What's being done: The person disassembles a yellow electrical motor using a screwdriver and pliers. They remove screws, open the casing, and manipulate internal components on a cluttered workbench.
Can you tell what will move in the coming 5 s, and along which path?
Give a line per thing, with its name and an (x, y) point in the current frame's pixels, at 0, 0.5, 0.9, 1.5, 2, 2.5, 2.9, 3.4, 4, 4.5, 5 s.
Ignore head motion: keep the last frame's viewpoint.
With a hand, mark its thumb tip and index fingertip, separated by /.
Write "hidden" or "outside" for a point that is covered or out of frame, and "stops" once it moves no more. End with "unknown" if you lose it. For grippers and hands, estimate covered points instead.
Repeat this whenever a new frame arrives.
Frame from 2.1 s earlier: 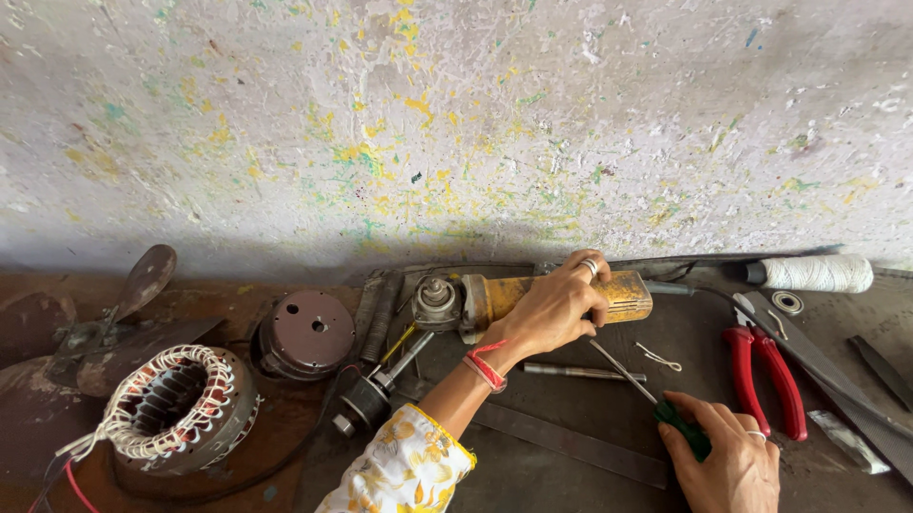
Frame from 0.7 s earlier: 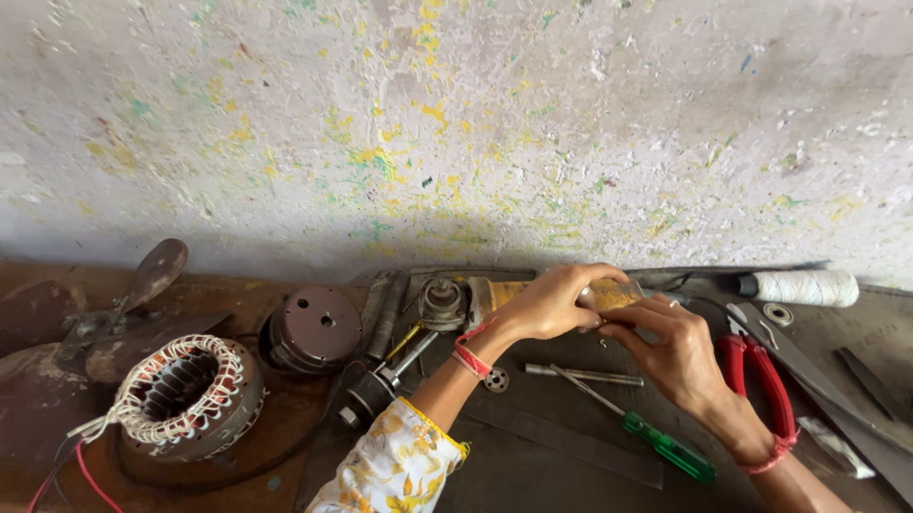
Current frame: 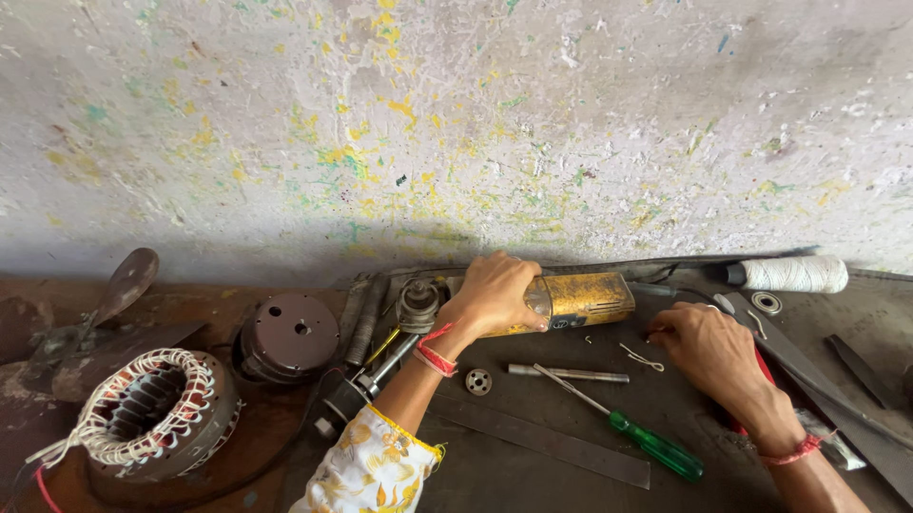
yellow angle grinder: (519, 304) (519, 303) (521, 304) (529, 338) (527, 336) (522, 300) (516, 298) stops
left hand: (543, 331)/(535, 272) (542, 327)/(535, 276) (532, 326)/(535, 280) (533, 372)/(516, 333) (540, 370)/(554, 258) (524, 295)/(509, 254) (533, 338)/(515, 291) (531, 322)/(518, 280) (506, 311)/(521, 260) (512, 320)/(519, 264) (520, 324)/(518, 270)
right hand: (657, 335)/(655, 330) (655, 334)/(656, 332) (621, 317)/(639, 276) (611, 354)/(613, 288) (603, 347)/(606, 287) (585, 330)/(603, 260) (589, 324)/(597, 267) (603, 318)/(586, 266) (594, 320)/(584, 262) (582, 319)/(584, 260) (590, 323)/(593, 265)

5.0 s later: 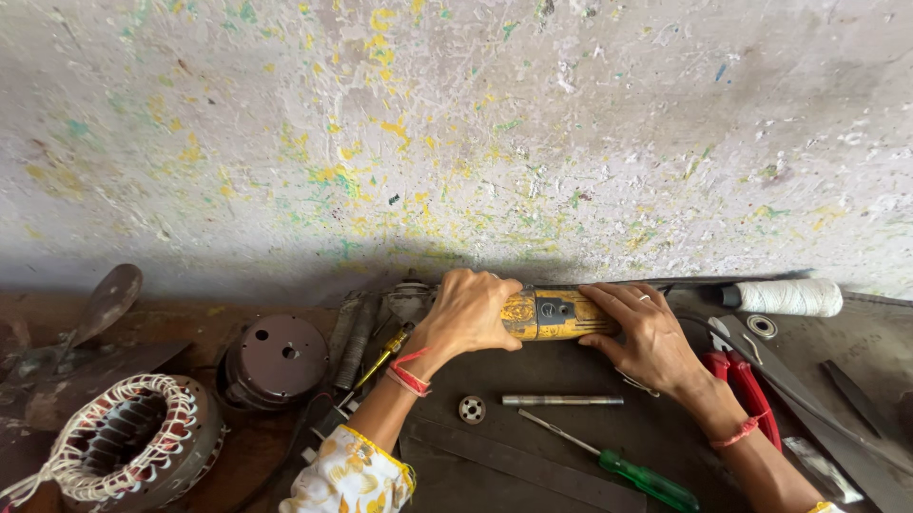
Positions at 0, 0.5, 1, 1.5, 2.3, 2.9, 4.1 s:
green-handled screwdriver: (609, 460) (609, 460) (629, 369) (650, 361) (650, 370) (638, 368) (643, 366)
left hand: (513, 344)/(512, 289) (557, 354)/(547, 287) (556, 333)/(551, 301) stops
right hand: (585, 344)/(588, 285) (617, 471)/(613, 434) (628, 379)/(611, 361) (642, 379)/(636, 335) (647, 384)/(628, 343) (646, 385)/(625, 345) (639, 382)/(633, 349)

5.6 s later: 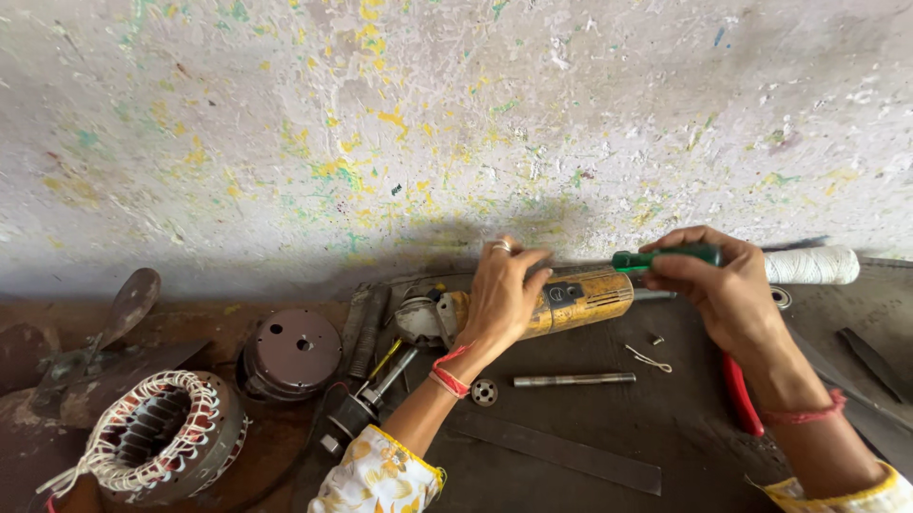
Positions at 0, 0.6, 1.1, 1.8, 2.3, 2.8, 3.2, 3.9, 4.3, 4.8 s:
green-handled screwdriver: (628, 262) (663, 271) (650, 271) (636, 300) (672, 297) (567, 379) (566, 373) (568, 378) (567, 409) (558, 400)
yellow-handled screwdriver: (387, 355) (387, 355) (387, 355) (387, 355) (387, 355) (387, 355) (371, 330) (346, 288) (425, 292) (570, 322)
steel rod: (575, 379) (575, 379) (575, 379) (575, 379) (575, 379) (575, 379) (575, 379) (575, 379) (576, 421) (580, 419)
left hand: (551, 275)/(548, 252) (570, 313)/(562, 256) (573, 326)/(564, 283) (568, 325)/(565, 286) (547, 343)/(549, 286) (375, 280)/(380, 274) (396, 333)/(387, 320) (353, 294)/(347, 286) (419, 305)/(417, 288) (543, 343)/(535, 320)
right hand: (661, 263)/(658, 247) (631, 268)/(632, 262) (616, 270)/(615, 266) (594, 296)/(600, 292) (637, 299)/(643, 283) (591, 360)/(574, 345) (584, 357)/(578, 347) (587, 362)/(574, 347) (583, 397)/(565, 344) (591, 320)/(572, 306)

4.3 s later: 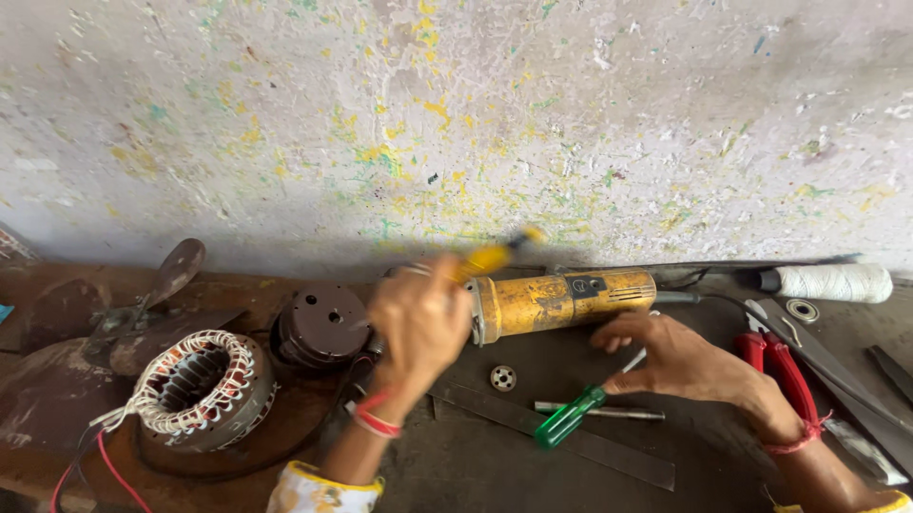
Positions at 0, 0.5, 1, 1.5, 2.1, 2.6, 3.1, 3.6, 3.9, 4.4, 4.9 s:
yellow-handled screwdriver: (464, 271) (605, 309) (744, 255) (715, 257) (711, 240) (798, 258) (712, 318) (697, 305) stops
small black plastic cover: (586, 286) (586, 286) (586, 286) (586, 286) (586, 286) (596, 278) (589, 284) (591, 308) (588, 319) (661, 348) hidden
left hand: (453, 286)/(452, 270) (573, 330)/(566, 308) (544, 323)/(541, 281) (545, 324)/(539, 292) (590, 320)/(562, 263) (591, 289)/(573, 264) (582, 285)/(568, 281) (579, 295)/(572, 296) (587, 306)/(572, 307) (589, 321)/(559, 248) (563, 337)/(565, 290)
right hand: (607, 389)/(592, 337) (621, 314)/(602, 299) (748, 248)/(737, 240) (703, 262)/(703, 248) (711, 230)/(701, 228) (795, 243)/(782, 255) (676, 317)/(692, 314) (640, 312)/(656, 286) (594, 348)/(600, 301) (668, 362)/(652, 334) (625, 340)/(628, 271)

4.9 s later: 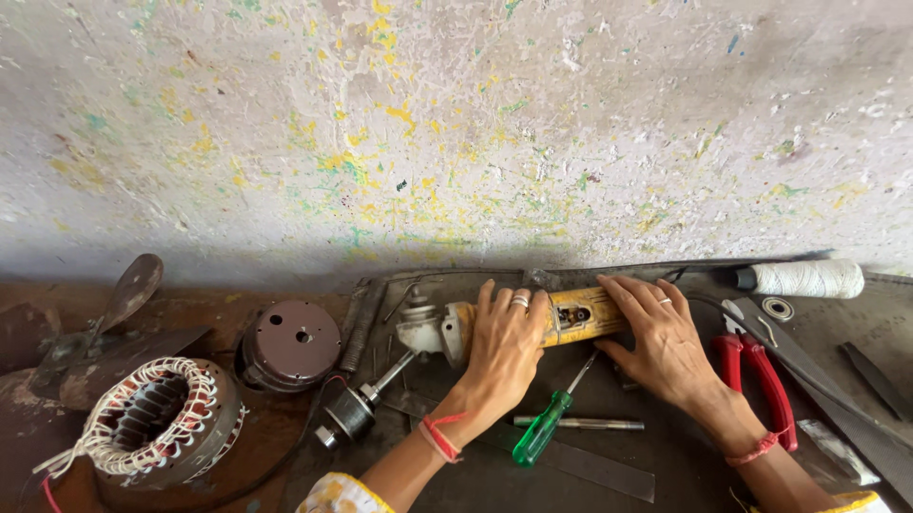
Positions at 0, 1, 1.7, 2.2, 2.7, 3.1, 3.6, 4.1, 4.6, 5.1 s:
yellow angle grinder: (519, 322) (500, 307) (500, 305) (497, 292) (501, 289) (499, 306) (499, 305) (497, 302) (487, 293) (484, 292)
left hand: (538, 345)/(539, 297) (512, 336)/(511, 275) (513, 336)/(514, 277) (506, 326)/(504, 260) (519, 323)/(508, 254) (524, 345)/(512, 275) (508, 343)/(505, 266) (517, 337)/(510, 264) (505, 325)/(496, 266) (506, 318)/(490, 262)
right hand: (601, 346)/(601, 275) (572, 338)/(576, 276) (583, 338)/(579, 277) (649, 307)/(633, 273) (569, 329)/(550, 265) (568, 341)/(553, 272) (591, 340)/(591, 254) (599, 326)/(606, 261) (591, 331)/(612, 262) (596, 329)/(641, 348)

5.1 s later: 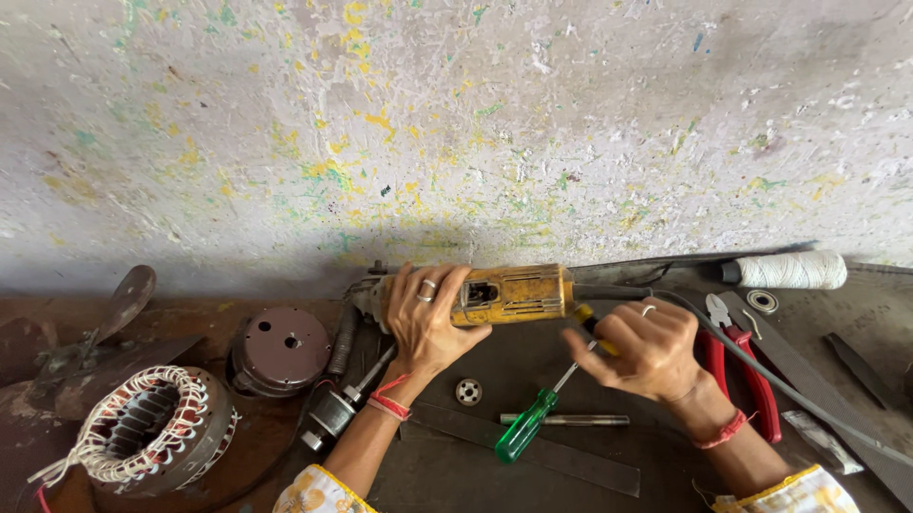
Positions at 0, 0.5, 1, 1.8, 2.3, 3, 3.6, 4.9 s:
yellow angle grinder: (462, 296) (456, 297) (464, 297) (456, 295) (474, 293) (491, 308) (463, 292) (474, 306)
yellow-handled screwdriver: (621, 353) (606, 347) (605, 355) (600, 360) (628, 391) stops
left hand: (486, 322)/(466, 267) (491, 304)/(447, 270) (493, 310)/(460, 265) (493, 308)/(460, 264) (516, 302)/(466, 261) (496, 336)/(491, 275) (485, 295)/(448, 265) (516, 315)/(490, 283)
right hand: (568, 330)/(612, 348) (538, 350)/(592, 367) (540, 341)/(560, 309) (534, 346)/(550, 302) (530, 345)/(546, 314) (532, 363)/(555, 289) (497, 348)/(536, 269) (533, 348)/(538, 294)

